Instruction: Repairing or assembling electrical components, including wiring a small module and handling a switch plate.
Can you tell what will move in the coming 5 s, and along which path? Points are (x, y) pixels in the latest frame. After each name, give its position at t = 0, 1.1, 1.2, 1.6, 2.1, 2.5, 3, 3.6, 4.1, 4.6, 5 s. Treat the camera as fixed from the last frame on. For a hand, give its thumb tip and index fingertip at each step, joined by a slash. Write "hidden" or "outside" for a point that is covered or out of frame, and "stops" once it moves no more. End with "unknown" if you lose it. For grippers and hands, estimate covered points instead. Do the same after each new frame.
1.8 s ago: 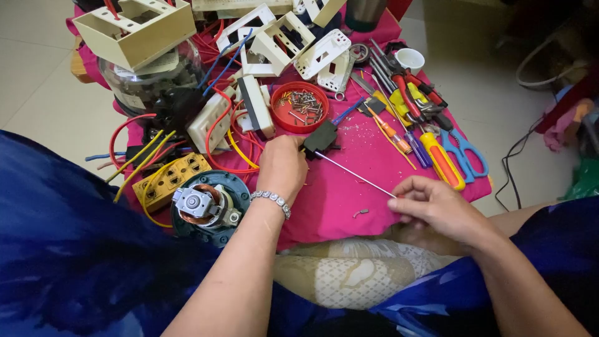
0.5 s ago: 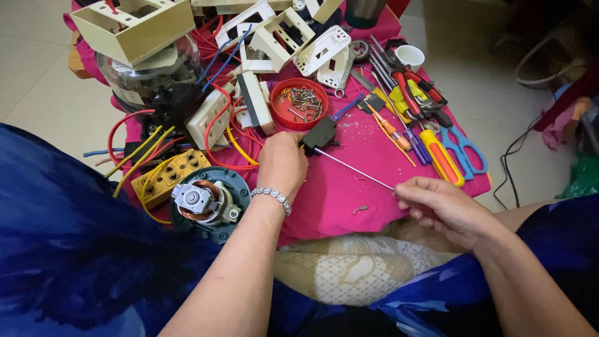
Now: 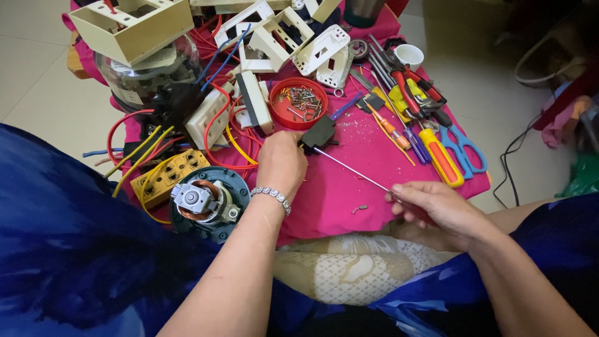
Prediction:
right hand: (393, 186)/(388, 199) (388, 193)/(387, 190) (389, 188)/(387, 191) (399, 184)/(397, 192) (399, 184)/(392, 193) (393, 183)/(390, 193) (381, 192)/(378, 192) (379, 201)/(378, 195) (381, 198)/(380, 195) (385, 195)/(385, 190) (382, 198)/(384, 196)

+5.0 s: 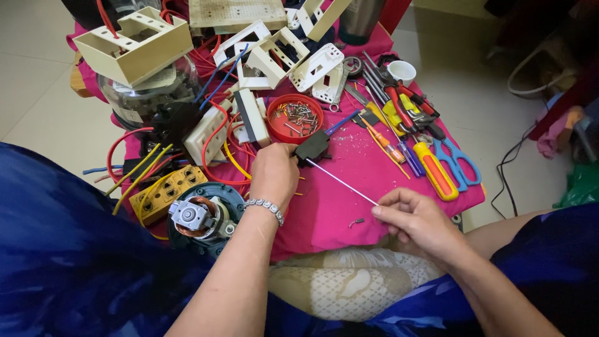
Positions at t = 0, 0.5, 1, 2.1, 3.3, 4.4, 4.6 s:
right hand: (378, 211)/(380, 208) (376, 208)/(377, 204) (380, 210)/(379, 204) (374, 211)/(366, 194) (386, 206)/(365, 210) (374, 204)/(357, 197) (375, 204)/(356, 197)

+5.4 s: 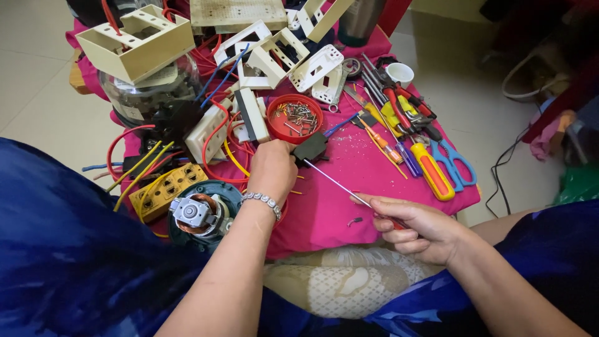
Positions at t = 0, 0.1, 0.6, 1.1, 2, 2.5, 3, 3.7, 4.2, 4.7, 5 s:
long red-handled screwdriver: (359, 199) (361, 200) (371, 193) (397, 146) (363, 150) (355, 152) (357, 168) (373, 196) (373, 200) (371, 206) (369, 203)
short yellow wire: (383, 149) (383, 149) (383, 149) (383, 149) (336, 156) (329, 164) (281, 144) hidden hidden (300, 151) (296, 149)
left hand: (290, 158)/(297, 154) (290, 159)/(297, 154) (288, 155)/(296, 139) (291, 160)/(298, 153) (331, 147)/(327, 142) (322, 141)/(320, 135) (289, 154)/(287, 149) (300, 168)/(293, 146) (301, 170)/(303, 143) (307, 172)/(305, 154) (302, 162)/(302, 152)
right hand: (375, 201)/(355, 194) (375, 201)/(355, 196) (386, 211)/(381, 215) (400, 173)/(403, 165) (349, 190)/(360, 180) (345, 190)/(354, 182) (369, 195)/(369, 179) (391, 211)/(384, 203) (387, 206)/(379, 205) (386, 205)/(373, 212) (386, 203)/(373, 209)

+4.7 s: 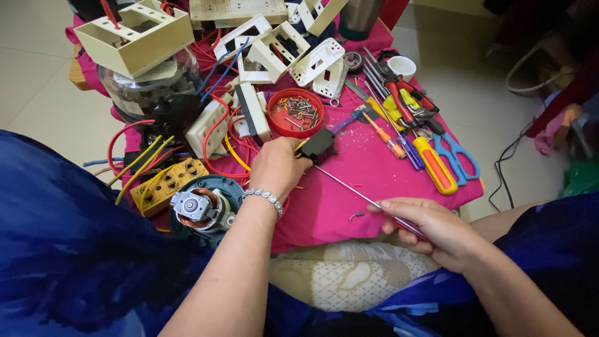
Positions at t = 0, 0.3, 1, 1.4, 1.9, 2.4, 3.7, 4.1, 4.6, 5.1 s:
long red-handled screwdriver: (371, 201) (369, 198) (363, 201) (364, 199) (366, 197) (368, 185) (384, 134) (381, 125) (379, 130) (377, 130)
small black module with blue wires: (317, 145) (315, 143) (314, 143) (313, 142) (313, 143) (312, 135) (347, 132) (345, 124) (345, 127) (343, 129)
short yellow wire: (299, 146) (296, 144) (296, 145) (294, 144) (295, 144) (291, 139) (312, 137) stops
left hand: (306, 167)/(304, 149) (302, 158)/(301, 147) (301, 162)/(300, 146) (299, 161)/(297, 146) (300, 160)/(297, 146) (298, 151)/(297, 142) (300, 134)/(307, 120) (307, 143)/(314, 138) (307, 138)/(314, 137) (312, 139)/(316, 138)
right hand: (386, 200)/(373, 207) (386, 198)/(373, 204) (371, 211)/(368, 203) (375, 216)/(372, 203) (374, 223)/(370, 199) (384, 211)/(378, 185) (369, 118)/(366, 129) (369, 113)/(358, 124) (367, 114)/(356, 128) (363, 115)/(352, 127)

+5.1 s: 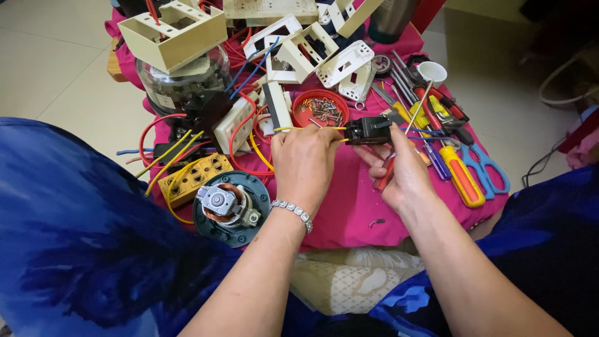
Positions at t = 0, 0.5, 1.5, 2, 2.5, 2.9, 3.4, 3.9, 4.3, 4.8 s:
long red-handled screwdriver: (405, 134) (403, 135) (380, 148) (386, 150) (386, 149) (389, 139) (382, 140) (383, 145) (379, 155) (381, 201)
small black module with blue wires: (369, 131) (360, 137) (347, 141) (349, 147) (350, 149) (349, 141) (342, 147) (343, 149) (331, 144) (331, 145)
short yellow wire: (337, 141) (330, 145) hidden hidden hidden hidden (312, 153) (316, 156) (307, 149) (307, 149)
left hand: (339, 139)/(341, 139) (332, 145)/(330, 145) (326, 156)/(324, 157) (329, 159)/(328, 159) (330, 163)/(327, 163) (324, 158)/(324, 154) (320, 166)/(320, 144) (322, 168)/(327, 144) (307, 158)/(315, 141) (308, 158)/(310, 142)
right hand: (392, 118)/(379, 130) (384, 128)/(377, 136) (356, 145)/(365, 143) (368, 143)/(375, 150) (365, 141)/(369, 150) (367, 140)/(366, 138) (362, 147)/(359, 143) (360, 150)/(358, 143) (383, 185)/(375, 157) (403, 232)/(393, 207)

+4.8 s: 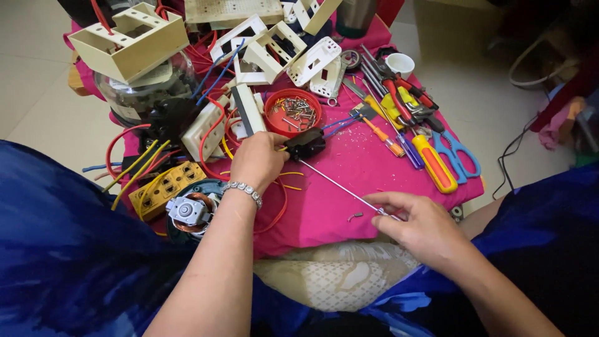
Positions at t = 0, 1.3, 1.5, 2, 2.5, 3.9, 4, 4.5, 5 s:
long red-handled screwdriver: (357, 197) (355, 204) (352, 202) (352, 202) (351, 205) (352, 207) (352, 205) (350, 208) (349, 209)
right hand: (379, 225)/(370, 201) (374, 210)/(359, 210) (365, 219)/(363, 211) (363, 217)/(363, 214) (362, 218)/(360, 215) (369, 209)/(352, 217) (366, 210)/(355, 211) (364, 203)/(355, 217) (370, 209)/(350, 217)

